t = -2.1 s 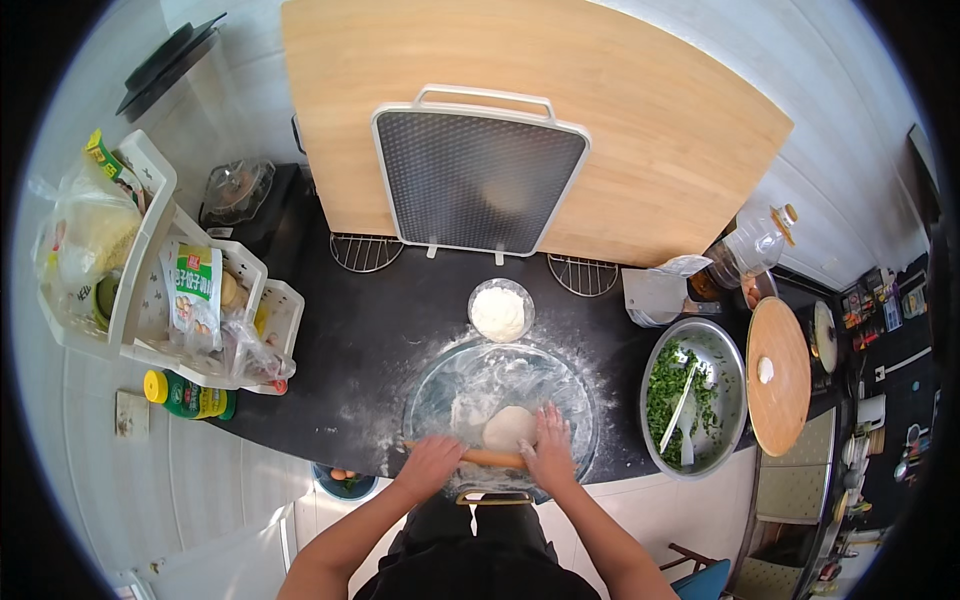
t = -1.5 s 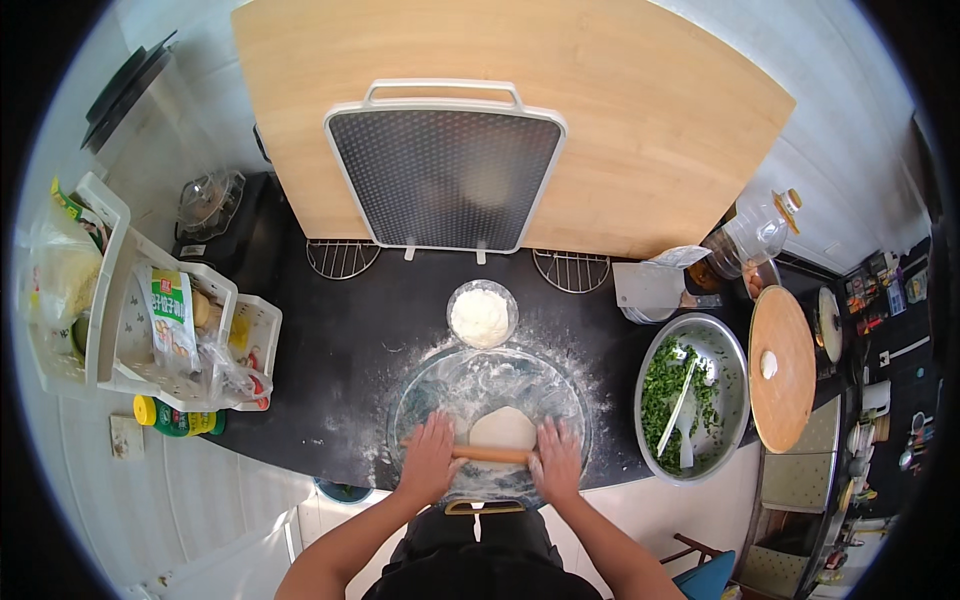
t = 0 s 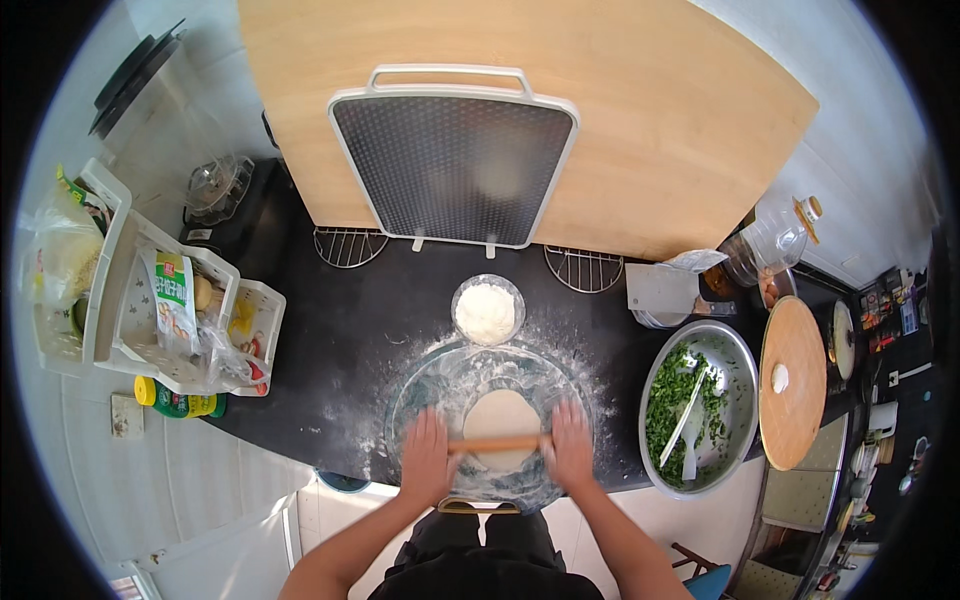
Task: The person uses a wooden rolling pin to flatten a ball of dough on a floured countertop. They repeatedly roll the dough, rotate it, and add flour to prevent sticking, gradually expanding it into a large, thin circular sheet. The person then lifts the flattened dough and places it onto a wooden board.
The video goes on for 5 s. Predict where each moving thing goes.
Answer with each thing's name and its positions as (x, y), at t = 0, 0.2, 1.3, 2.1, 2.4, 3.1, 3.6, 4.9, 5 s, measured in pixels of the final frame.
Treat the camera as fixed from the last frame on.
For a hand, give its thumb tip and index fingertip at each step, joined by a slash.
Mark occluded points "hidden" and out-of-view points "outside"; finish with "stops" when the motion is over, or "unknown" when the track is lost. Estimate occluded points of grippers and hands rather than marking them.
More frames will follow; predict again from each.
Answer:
wooden rolling pin: (494, 444) (493, 434) (483, 387) (493, 451) (476, 399) (485, 408) (484, 403) (550, 426) (551, 425)
round sheet of dough: (501, 429) (500, 429) (502, 420) (503, 424) (500, 418) (505, 418) (503, 419) (550, 422) (550, 422)
left hand: (460, 455)/(438, 417) (455, 424)/(431, 386) (452, 372)/(422, 332) (462, 462)/(435, 427) (442, 376)/(412, 343) (464, 406)/(438, 367) (471, 390)/(447, 351) (500, 404)/(483, 364) (512, 405)/(496, 363)
right hand: (540, 444)/(556, 409) (537, 427)/(555, 393) (534, 363)/(555, 330) (545, 448)/(557, 415) (526, 380)/(548, 344) (546, 389)/(557, 357) (528, 397)/(539, 368) (564, 471)/(553, 469) (566, 471)/(555, 469)

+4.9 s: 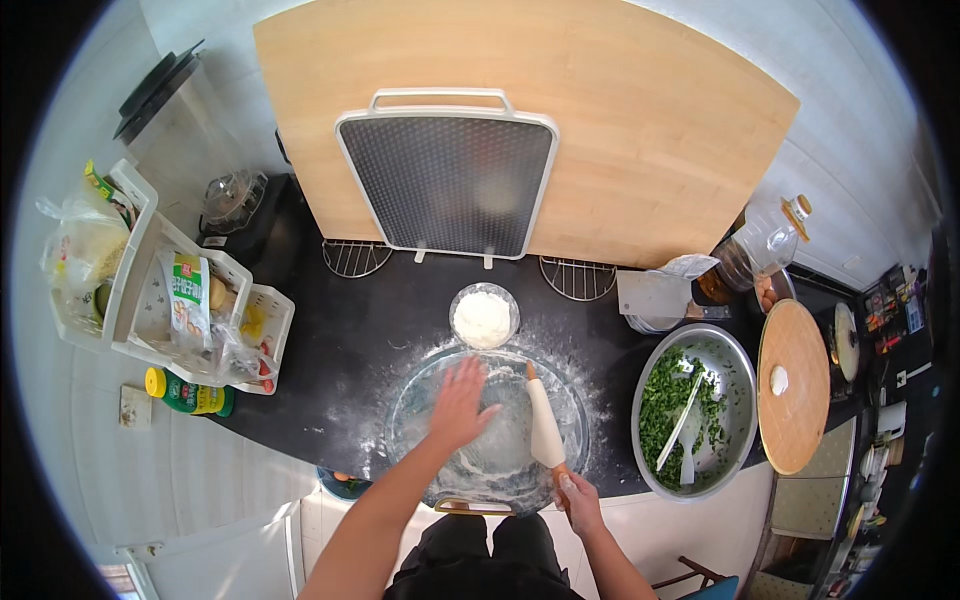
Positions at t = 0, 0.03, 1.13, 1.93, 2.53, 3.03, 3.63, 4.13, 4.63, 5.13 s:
wooden rolling pin: (547, 430) (548, 430) (503, 439) (557, 428) (575, 413) (557, 421) (498, 452) (493, 420) (492, 412) (504, 418)
round sheet of dough: (546, 426) (546, 426) (509, 424) (500, 431) (500, 431) (500, 435) (501, 435) (497, 424) stops
left hand: (499, 409)/(483, 369) (510, 409)/(495, 369) (436, 440)/(438, 427) (472, 346)/(475, 338) (492, 397)/(495, 381) (502, 473)/(503, 429) (466, 459)/(449, 415) (458, 408)/(432, 373) (450, 402)/(421, 370) (465, 412)/(438, 375)
right hand: (561, 475)/(551, 474) (563, 475)/(552, 474) (526, 484)/(533, 465) (558, 473)/(570, 457) (571, 463)/(583, 448) (562, 468)/(574, 450) (525, 472)/(525, 450) (529, 406)/(544, 373) (537, 393)/(557, 360) (551, 412)/(570, 383)

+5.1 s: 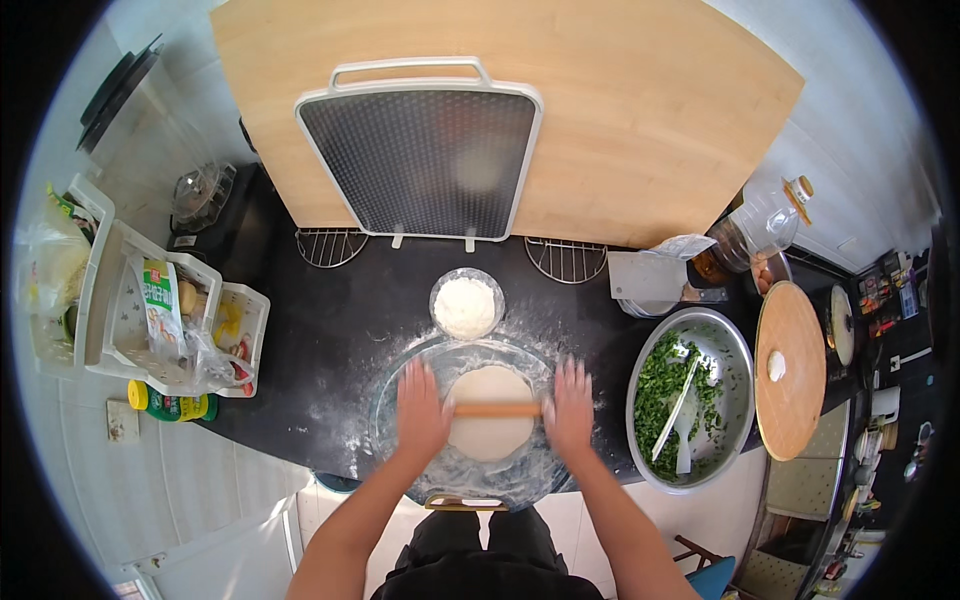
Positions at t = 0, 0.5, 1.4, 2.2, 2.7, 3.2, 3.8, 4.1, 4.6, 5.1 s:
wooden rolling pin: (494, 409) (486, 428) (460, 381) (495, 438) (492, 454) (464, 416) (470, 459) (522, 428) (512, 428) (559, 427)
round sheet of dough: (490, 414) (489, 421) (481, 420) (489, 418) (487, 421) (484, 417) (488, 418) (488, 418) (516, 418) (558, 421)
left hand: (452, 405)/(422, 367) (445, 413)/(424, 373) (413, 351)/(386, 318) (449, 441)/(421, 411) (450, 455)/(422, 423) (417, 409)/(385, 384) (452, 462)/(440, 432) (434, 397)/(425, 388) (517, 432)/(522, 418) (494, 385)/(473, 343)
right hand: (542, 401)/(561, 370) (535, 428)/(553, 396) (517, 356)/(541, 320) (551, 425)/(562, 393) (539, 448)/(549, 414) (510, 396)/(524, 355) (508, 471)/(502, 448) (545, 474)/(557, 456) (530, 476)/(530, 467) (576, 481)/(569, 473)

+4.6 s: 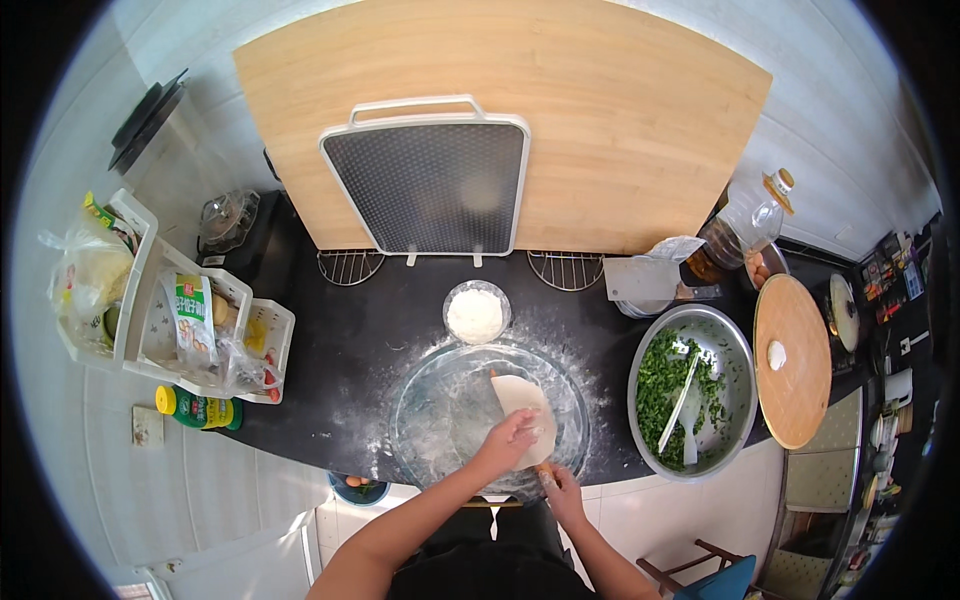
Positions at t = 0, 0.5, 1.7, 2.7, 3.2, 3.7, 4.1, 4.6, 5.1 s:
wooden rolling pin: (523, 430) (568, 425) (517, 429) (523, 412) (487, 458) (492, 466) (498, 432) (507, 431) (509, 445)
round sheet of dough: (526, 418) (566, 419) (495, 432) (501, 421) (500, 422) (500, 424) stops
left hand: (527, 429)/(532, 417) (505, 389)/(484, 351) (459, 415)/(453, 394) (490, 441)/(468, 401) (450, 464)/(440, 422) (463, 476)/(452, 436) (483, 431)/(459, 396) (494, 426)/(471, 392) (481, 449)/(457, 415)
right hand: (542, 475)/(542, 467) (586, 475)/(579, 469) (548, 468)/(551, 449) (554, 451)/(560, 430) (519, 469)/(533, 438) (532, 471)/(548, 438) (548, 418)/(560, 384) (556, 415)/(569, 382) (549, 441)/(555, 412)

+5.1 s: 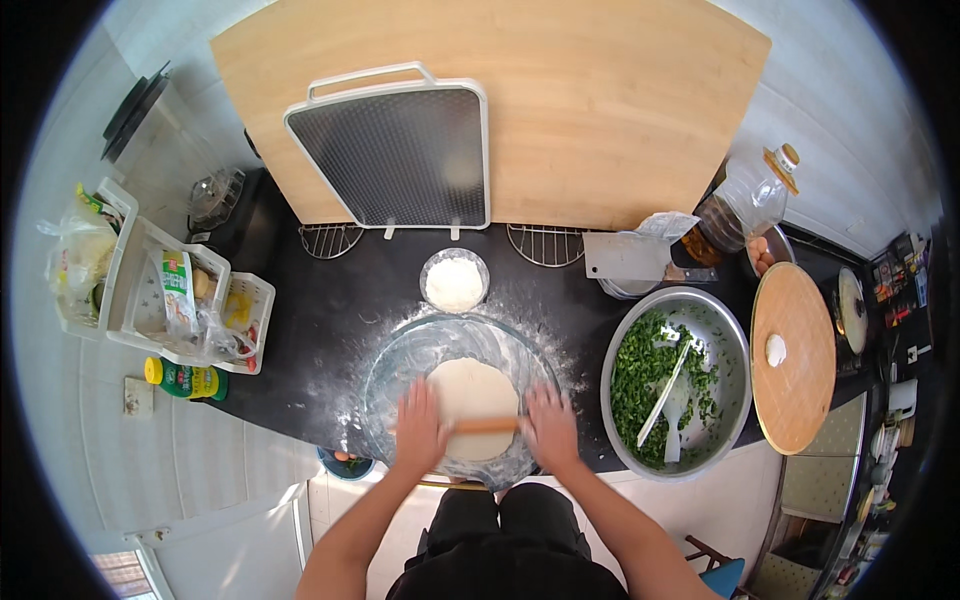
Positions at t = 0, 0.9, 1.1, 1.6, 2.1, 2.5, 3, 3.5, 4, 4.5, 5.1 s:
wooden rolling pin: (480, 426) (452, 359) (454, 375) (454, 358) (464, 357) (477, 358) (480, 370) (485, 395) (478, 409) (466, 408) (458, 396)
left hand: (452, 428)/(428, 391) (415, 330)/(392, 293) (415, 352)/(392, 315) (416, 338)/(392, 302) (427, 340)/(401, 306) (441, 343)/(413, 311) (462, 361)/(436, 326) (448, 384)/(427, 351) (437, 403)/(407, 372) (421, 398)/(391, 365) (420, 390)/(392, 356)
right hand: (522, 425)/(531, 394) (500, 329)/(523, 294) (502, 358)/(524, 323) (506, 347)/(532, 313) (524, 347)/(549, 317) (547, 347)/(570, 321) (543, 363)/(562, 335) (531, 385)/(541, 351) (517, 395)/(526, 361) (499, 403)/(504, 367) (482, 382)/(490, 343)

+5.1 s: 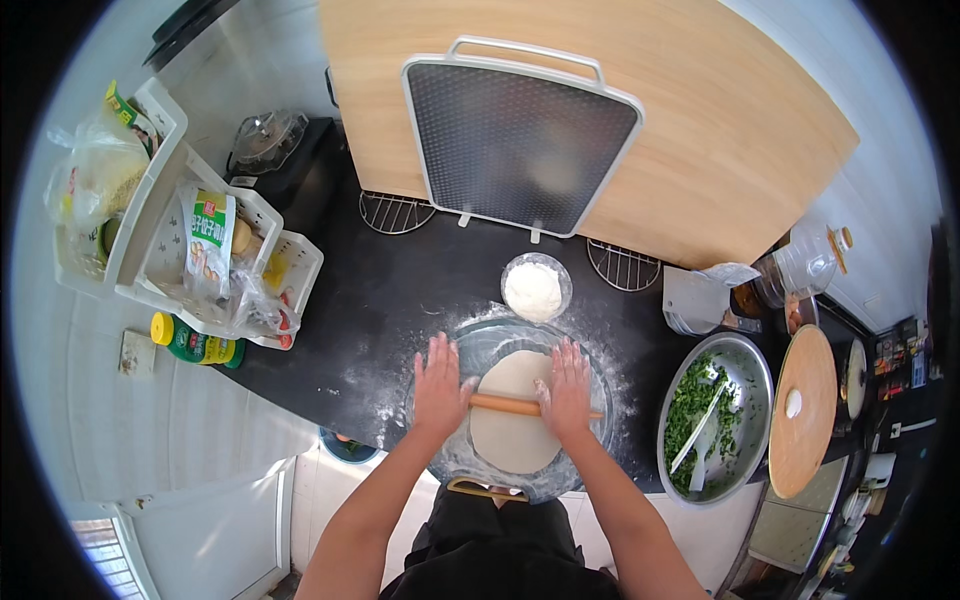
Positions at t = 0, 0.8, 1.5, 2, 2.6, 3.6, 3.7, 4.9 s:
wooden rolling pin: (510, 405) (509, 428) (546, 425) (597, 405) (525, 449) (562, 432) (562, 432) (489, 437)
round sheet of dough: (518, 412) (524, 411) (538, 409) (598, 381) (505, 400) (483, 395) (492, 393) (518, 398)
left hand: (470, 393)/(447, 354) (461, 422)/(457, 389) (533, 411)/(537, 401) (461, 407)/(467, 401) (426, 396)/(426, 389) (458, 417)/(456, 421) (474, 419)/(473, 421) (455, 432)/(446, 387)
right hand: (534, 393)/(550, 356) (529, 444)/(532, 421) (553, 467)/(560, 456) (601, 450)/(612, 432) (560, 469)/(548, 453) (588, 483)/(595, 463) (588, 483)/(595, 462) (519, 452)/(535, 419)

